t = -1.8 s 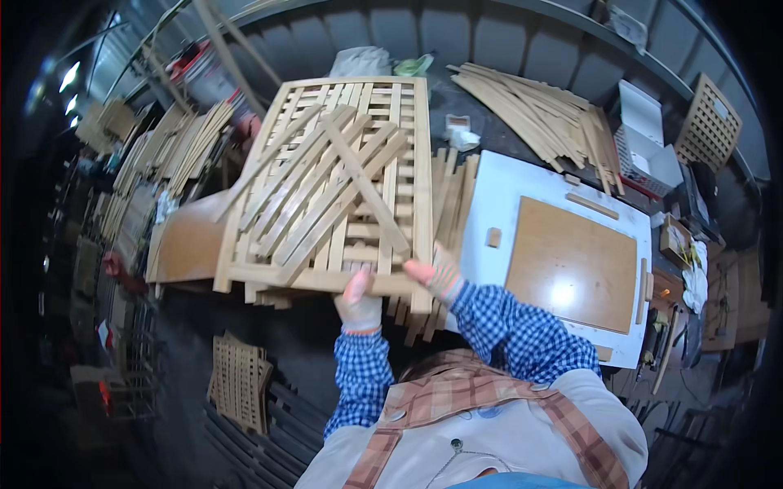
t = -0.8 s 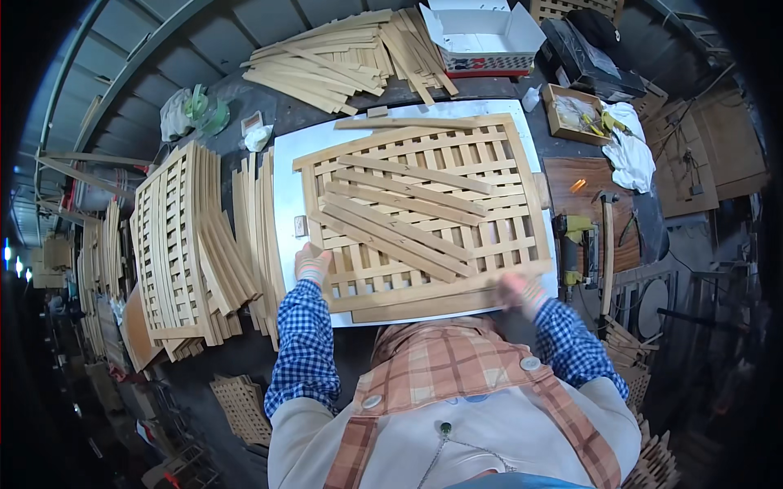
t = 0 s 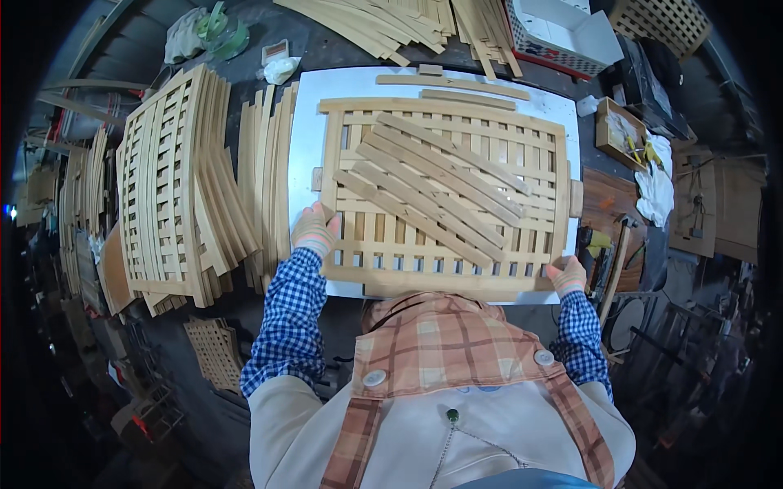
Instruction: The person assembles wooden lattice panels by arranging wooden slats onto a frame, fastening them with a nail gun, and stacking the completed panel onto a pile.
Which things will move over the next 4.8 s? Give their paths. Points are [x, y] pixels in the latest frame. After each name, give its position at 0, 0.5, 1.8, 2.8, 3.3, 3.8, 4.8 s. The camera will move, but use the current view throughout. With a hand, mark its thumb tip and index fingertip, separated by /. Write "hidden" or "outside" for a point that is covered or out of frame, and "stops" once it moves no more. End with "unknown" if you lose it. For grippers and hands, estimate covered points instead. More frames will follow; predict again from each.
wooden slat: [411, 219] [418, 212] [448, 263] stops
wooden slat: [428, 210] [452, 236] stops
wooden slat: [432, 192] [436, 178] [452, 193] [453, 218] stops
wooden slat: [442, 176] [442, 168] [442, 168] [444, 167] [453, 181] [452, 181] [451, 201]
left hand: [336, 219]/[318, 210] [416, 224]/[421, 206] [383, 203]/[383, 183] [381, 174]/[367, 149] [381, 183]/[381, 166] [383, 198]/[381, 181] [382, 181]/[378, 164]
right hand: [546, 268]/[562, 262] [497, 242]/[502, 222] [522, 214]/[520, 207] [511, 193]/[511, 175] [521, 197]/[520, 184] [521, 198]/[520, 186] [521, 186]/[522, 173]

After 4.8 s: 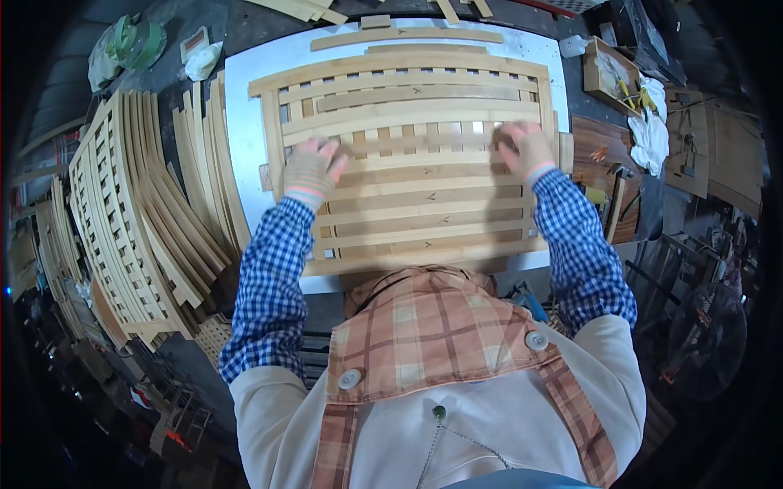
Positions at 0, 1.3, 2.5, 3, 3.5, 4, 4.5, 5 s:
wooden slat: [406, 34] [411, 33] [433, 101] stops
olive-green nail gun: [593, 198] [593, 198] [593, 198] [604, 195] [566, 111] [562, 132] [562, 185] [553, 235]
left hand: [341, 162]/[333, 143] [340, 71]/[328, 54] [403, 104]/[395, 84] [429, 98]/[415, 82] [432, 99]/[421, 85] [429, 98]/[419, 83] stops
right hand: [503, 145]/[502, 129] [492, 54]/[495, 44] [531, 138]/[538, 123] [619, 206]/[604, 193] [564, 128]/[565, 133] [562, 157]/[560, 168] [556, 212]/[553, 213] [543, 268]/[545, 264]

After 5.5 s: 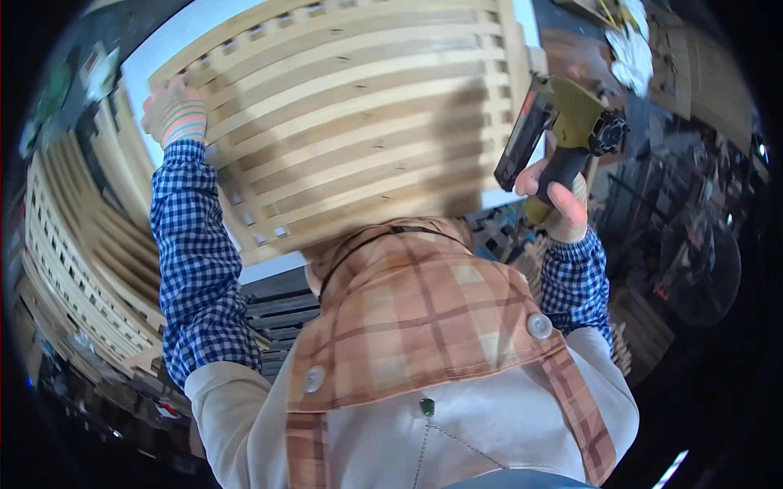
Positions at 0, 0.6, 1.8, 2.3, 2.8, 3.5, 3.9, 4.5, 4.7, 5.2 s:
wooden lattice panel: [349, 110] [349, 110] [349, 110] [349, 110] [349, 110] [274, 80] [66, 328] [78, 285] [66, 325] [409, 160]
olive-green nail gun: [563, 132] [198, 89] [249, 191] [299, 224] [585, 122] hidden hidden hidden hidden hidden
left hand: [199, 80]/[196, 62] [205, 86]/[207, 74] [209, 79]/[205, 73] [210, 70]/[209, 62] [386, 158]/[383, 137] [391, 364]/[354, 415] [133, 392]/[132, 381] [107, 328]/[105, 325] [130, 378]/[118, 376] [483, 234]/[503, 216]
right hand: [556, 184]/[540, 185] [233, 92]/[248, 102] [318, 211]/[317, 197] [367, 239]/[349, 213] [569, 137]/[588, 125] [232, 181]/[190, 191] [69, 287]/[66, 254] [406, 67]/[398, 64] [444, 89]/[426, 73] [568, 166]/[565, 123]

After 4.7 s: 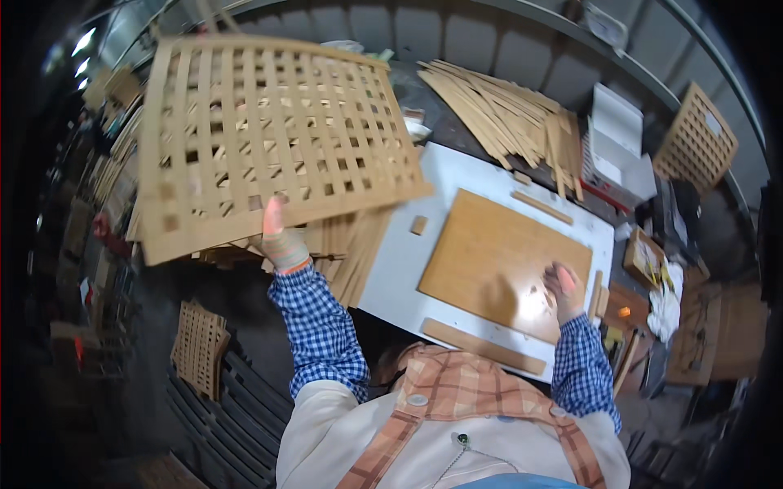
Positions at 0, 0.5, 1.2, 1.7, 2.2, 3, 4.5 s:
wooden lattice panel: [275, 137] [532, 274] [500, 279] [496, 288] stops
olive-green nail gun: hidden hidden [608, 345] [608, 343] [565, 335] [536, 314] [556, 237]
left hand: [278, 203]/[268, 191] [545, 365]/[564, 349] [411, 259]/[396, 252] [495, 321]/[501, 293] [492, 327]/[501, 297] [497, 325]/[503, 292] [519, 249]/[524, 229]
right hand: [561, 268]/[554, 264] [605, 337]/[608, 318] [566, 342]/[584, 327] [597, 355]/[616, 344] [563, 362]/[560, 370] [529, 343]/[532, 341] [552, 259]/[551, 262]

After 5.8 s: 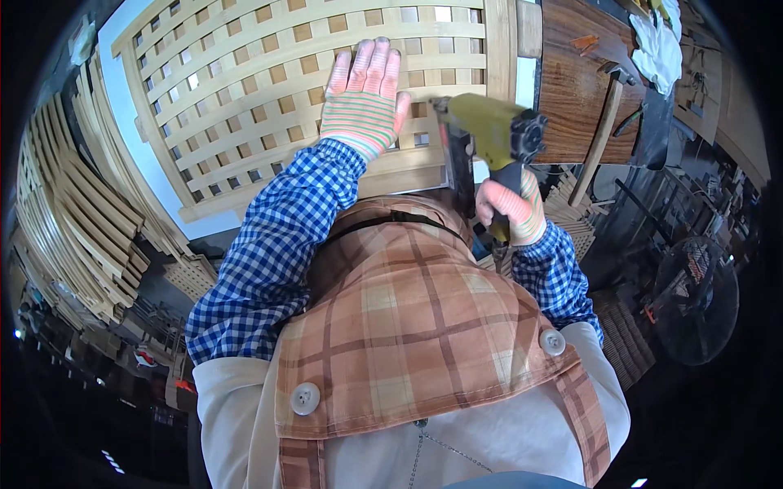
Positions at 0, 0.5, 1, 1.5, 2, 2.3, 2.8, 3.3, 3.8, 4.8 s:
olive-green nail gun: [489, 144] [484, 82] [467, 13] outside [436, 146] [400, 160] [396, 100] [599, 137] [593, 215] [593, 226]
strip of nails: hidden hidden hidden hidden hidden hidden [588, 45] [588, 45] [588, 45] [544, 148]
left hand: [402, 96]/[395, 52] [413, 93]/[404, 46] [400, 39]/[396, 2] outside [352, 86]/[338, 39] [347, 98]/[335, 56] [353, 103]/[337, 58] [527, 192]/[519, 94] [566, 93]/[577, 54] [532, 166]/[528, 155]
right hand: [483, 188]/[487, 191] [484, 122]/[483, 132] [469, 49]/[471, 59] outside [443, 203]/[449, 198] [413, 212]/[411, 200] [400, 148]/[410, 153] [605, 196]/[591, 139] [595, 239]/[599, 214] [588, 251]/[593, 223]

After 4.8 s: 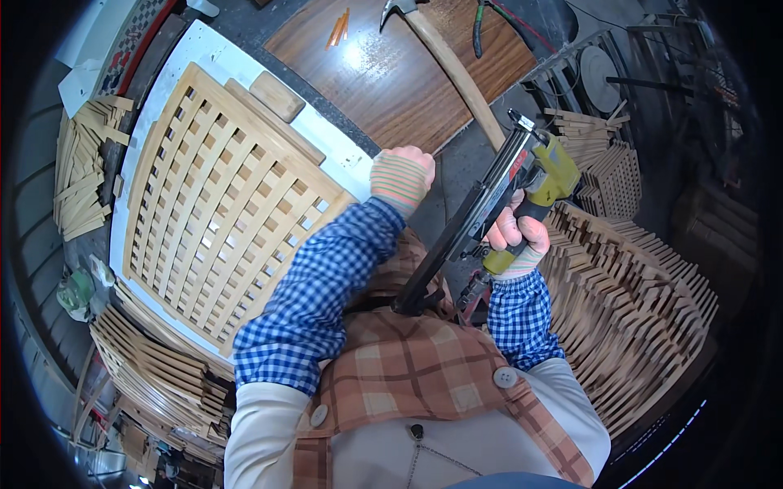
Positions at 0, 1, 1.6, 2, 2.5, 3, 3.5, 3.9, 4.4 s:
olive-green nail gun: [520, 189] [384, 209] [329, 228] [287, 279] [275, 249] [228, 223] [182, 205] [159, 193] [185, 138]
strip of nails: [416, 153] [292, 249] hidden hidden hidden hidden hidden hidden hidden
left hand: [432, 174]/[421, 167] [309, 249]/[305, 212] [306, 309]/[254, 276] [256, 247]/[223, 236] [262, 241]/[225, 230] [253, 231]/[222, 213] [219, 219]/[199, 205] [189, 197]/[173, 186] [200, 172]/[183, 155]
right hand: [535, 223]/[516, 186] [419, 254]/[371, 212] [365, 252]/[351, 255] [307, 311]/[315, 301] [290, 284]/[310, 283] [240, 255]/[259, 251] [188, 226]/[212, 233] [164, 212]/[186, 215] [187, 151]/[208, 159]

